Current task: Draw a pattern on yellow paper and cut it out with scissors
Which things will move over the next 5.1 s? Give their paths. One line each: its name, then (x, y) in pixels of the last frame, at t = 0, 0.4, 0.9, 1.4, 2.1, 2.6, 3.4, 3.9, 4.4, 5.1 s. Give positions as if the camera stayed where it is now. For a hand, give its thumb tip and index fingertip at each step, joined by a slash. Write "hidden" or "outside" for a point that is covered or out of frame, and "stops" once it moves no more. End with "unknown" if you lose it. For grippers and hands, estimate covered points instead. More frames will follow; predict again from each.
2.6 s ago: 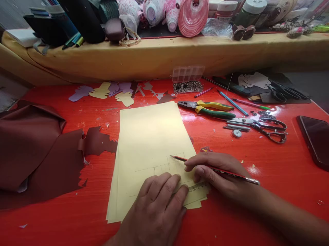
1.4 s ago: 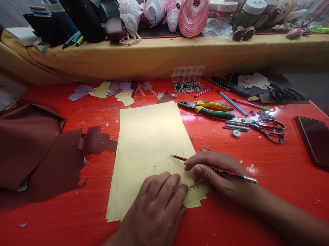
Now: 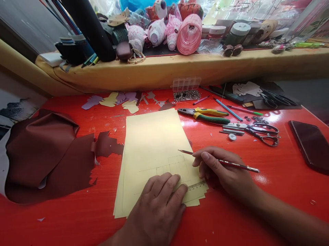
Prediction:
red and black pencil: (218, 161) (221, 162) (224, 163) (223, 162) (228, 163) (226, 164) (227, 172) stops
stack of yellow paper: (156, 157) (156, 157) (156, 157) (156, 157) (155, 154) (151, 152) (151, 149) stops
left hand: (181, 199)/(187, 186) (182, 199)/(186, 183) (180, 203)/(191, 191) (182, 203)/(192, 189) (183, 203)/(192, 189) (183, 205)/(193, 194) (179, 204)/(191, 191) stops
right hand: (200, 152)/(196, 164) (202, 153)/(199, 166) (206, 153)/(199, 163) (205, 154)/(200, 164) (212, 152)/(204, 167) (210, 153)/(199, 165) (202, 166)/(199, 181) stops

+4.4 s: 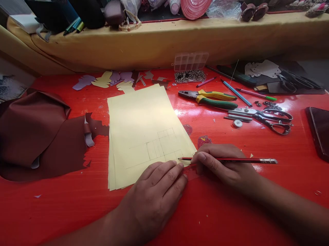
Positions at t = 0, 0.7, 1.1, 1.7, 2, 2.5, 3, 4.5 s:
right hand: (197, 152)/(195, 168) (198, 152)/(196, 169) (198, 153)/(195, 167) (197, 154)/(196, 168) (196, 153)/(195, 168) (199, 153)/(194, 167) (195, 156)/(193, 170) (193, 159)/(189, 170)

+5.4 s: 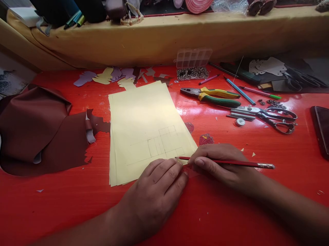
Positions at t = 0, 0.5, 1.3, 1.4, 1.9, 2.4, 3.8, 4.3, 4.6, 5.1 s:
red and black pencil: (225, 162) (229, 159) (228, 160) (228, 160) (232, 160) (233, 170) (227, 163) (229, 161) (229, 162) (221, 166)
right hand: (195, 157)/(191, 168) (199, 153)/(196, 166) (197, 154)/(195, 166) (197, 153)/(194, 165) (201, 152)/(196, 165) (200, 160)/(196, 173) (194, 154)/(194, 169) (198, 152)/(194, 166) (197, 152)/(196, 168) (190, 159)/(188, 171)

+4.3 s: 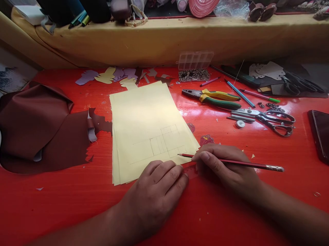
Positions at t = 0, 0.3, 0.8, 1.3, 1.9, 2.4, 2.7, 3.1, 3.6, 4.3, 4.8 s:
red and black pencil: (230, 162) (230, 162) (222, 166) (222, 165) (223, 165) (222, 165) (223, 165) (223, 165) (228, 164) (248, 155) (239, 155)
right hand: (200, 152)/(196, 166) (199, 152)/(197, 168) (192, 159)/(189, 171) (191, 158)/(189, 170) (192, 158)/(191, 170) (192, 157)/(190, 170) (191, 157)/(190, 170) (192, 158)/(190, 170) (196, 155)/(194, 168) (214, 142)/(207, 157) (208, 144)/(205, 162)

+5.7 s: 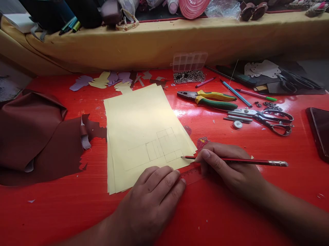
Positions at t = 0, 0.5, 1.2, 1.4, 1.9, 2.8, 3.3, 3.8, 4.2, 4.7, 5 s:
red and black pencil: (234, 161) (234, 160) (235, 160) (234, 160) (234, 161) (236, 160) (237, 160) (239, 158) (239, 160) (239, 161) (251, 157)
clear plastic ruler: (186, 178) (186, 177) (186, 177) (186, 177) (186, 178) (186, 178) (186, 178) (187, 185) (184, 189) (183, 207) (190, 216)
left hand: (172, 195)/(185, 182) (172, 195)/(185, 183) (173, 193)/(185, 182) (172, 193)/(185, 182) (172, 194)/(185, 182) (173, 194)/(185, 182) (173, 193)/(186, 182) (173, 201)/(186, 189) (166, 191)/(173, 186) (154, 193)/(167, 205) (154, 196)/(169, 207)
right hand: (201, 149)/(200, 167) (201, 149)/(199, 166) (202, 148)/(198, 165) (202, 149)/(198, 166) (201, 151)/(199, 167) (203, 149)/(199, 165) (204, 148)/(199, 164) (208, 145)/(202, 161) (211, 146)/(204, 164) (214, 146)/(204, 162) (226, 139)/(211, 156)

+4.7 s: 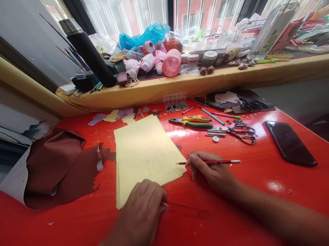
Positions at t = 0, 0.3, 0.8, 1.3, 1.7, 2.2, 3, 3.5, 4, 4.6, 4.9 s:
red and black pencil: (209, 163) (214, 158) (216, 154) (208, 149) (199, 140) (192, 137) (191, 136) (190, 136) (190, 137) (190, 139) (187, 141)
clear plastic ruler: (177, 208) (182, 211) (168, 168) (170, 156) (172, 157) (171, 155) stops
left hand: (155, 199)/(165, 207) (154, 198)/(166, 206) (159, 171)/(164, 165) (169, 171)/(171, 155) stops
right hand: (191, 154)/(189, 168) (196, 148)/(192, 163) (198, 144)/(193, 158) (194, 139)/(190, 154) (186, 131)/(185, 145) (177, 132)/(176, 145) (176, 132)/(175, 143) (176, 131)/(175, 144) (175, 133)/(175, 146) (175, 134)/(172, 145) (172, 139)/(173, 146)

